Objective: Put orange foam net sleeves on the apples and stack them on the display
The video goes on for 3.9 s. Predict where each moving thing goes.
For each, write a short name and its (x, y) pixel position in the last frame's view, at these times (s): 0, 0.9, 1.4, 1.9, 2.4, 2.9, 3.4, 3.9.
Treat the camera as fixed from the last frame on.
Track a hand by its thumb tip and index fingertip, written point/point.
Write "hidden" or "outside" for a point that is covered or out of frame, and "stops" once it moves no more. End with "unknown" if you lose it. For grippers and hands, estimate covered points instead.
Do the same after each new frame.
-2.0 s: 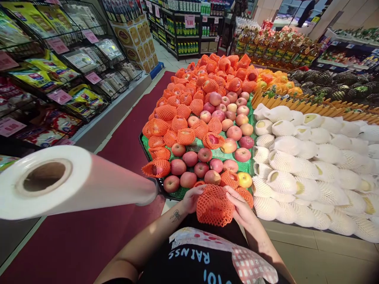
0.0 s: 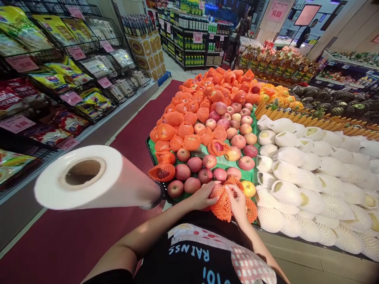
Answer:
orange foam net sleeve: (223, 203) (222, 192) (221, 193) (221, 190) (231, 194) (228, 193) (219, 179) (216, 180)
red-yellow apple: (219, 195) (220, 188) (218, 192) (220, 188) (231, 192) (228, 192) (219, 179) (216, 180)
left hand: (220, 199)/(223, 185) (214, 171)/(220, 177) unknown
right hand: (226, 186)/(224, 188) (236, 188)/(225, 189) (233, 184)/(236, 180) (228, 201)/(230, 184) (226, 206)/(241, 183) (237, 203)/(230, 187) (217, 189)/(227, 173) (212, 190)/(214, 175)

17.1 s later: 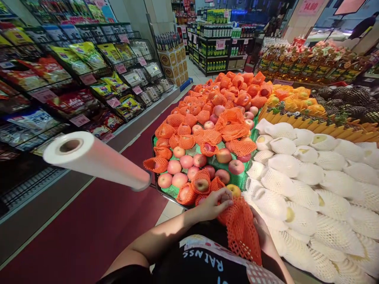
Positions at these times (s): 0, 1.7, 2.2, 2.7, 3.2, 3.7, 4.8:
orange foam net sleeve: (240, 227) (234, 244) (259, 255) (239, 233) (207, 205) (198, 199) (198, 144)
pink-red apple: hidden (233, 213) (248, 231) (232, 224) (206, 202) (197, 196) (198, 144)
left hand: (236, 201)/(231, 202) (231, 218)/(237, 207) (249, 248)/(252, 230) (230, 228)/(238, 217) (202, 208)/(202, 190) (188, 197)/(196, 178) (203, 157)/(199, 140)
right hand: (251, 216)/(241, 206) (233, 228)/(229, 228) (262, 248)/(262, 233) unknown

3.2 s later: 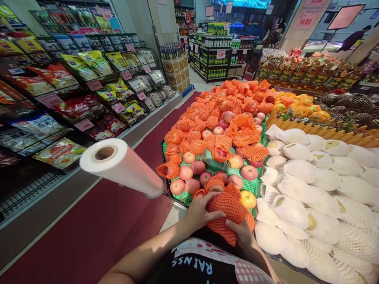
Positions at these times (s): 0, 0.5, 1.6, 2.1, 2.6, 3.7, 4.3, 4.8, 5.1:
orange foam net sleeve: (227, 213) (217, 206) (209, 150) (206, 155) stops
pink-red apple: (225, 209) (216, 203) (209, 150) (206, 155) stops
orange foam net sleeve: hidden hidden (225, 142) (225, 141) (238, 206) (296, 248) (256, 242) (238, 231) (230, 226)
yellow apple: (248, 200) (248, 200) (248, 200) (248, 200) (248, 200) (251, 201) (253, 207) (233, 203) (224, 201)
left hand: (225, 215)/(221, 197) (211, 205)/(216, 185) (216, 162)/(211, 145) (226, 148)/(225, 146) (228, 211)/(227, 211) (250, 210)/(254, 197) (250, 202)/(253, 199) unknown
right hand: (225, 222)/(224, 207) (229, 214)/(216, 204) (258, 223)/(238, 201) (259, 225)/(245, 203) unknown

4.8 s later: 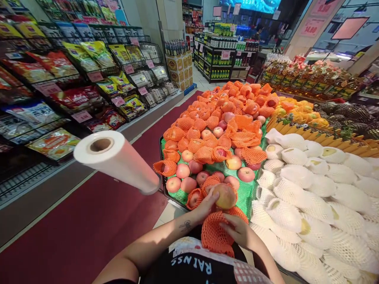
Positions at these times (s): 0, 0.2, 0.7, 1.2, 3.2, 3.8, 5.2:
orange foam net sleeve: (232, 232) (224, 227) (247, 252) (270, 248) (233, 224) (246, 201) (237, 195)
yellow apple: (229, 204) (220, 201) (236, 230) (265, 244) (231, 220) (246, 201) (237, 195)

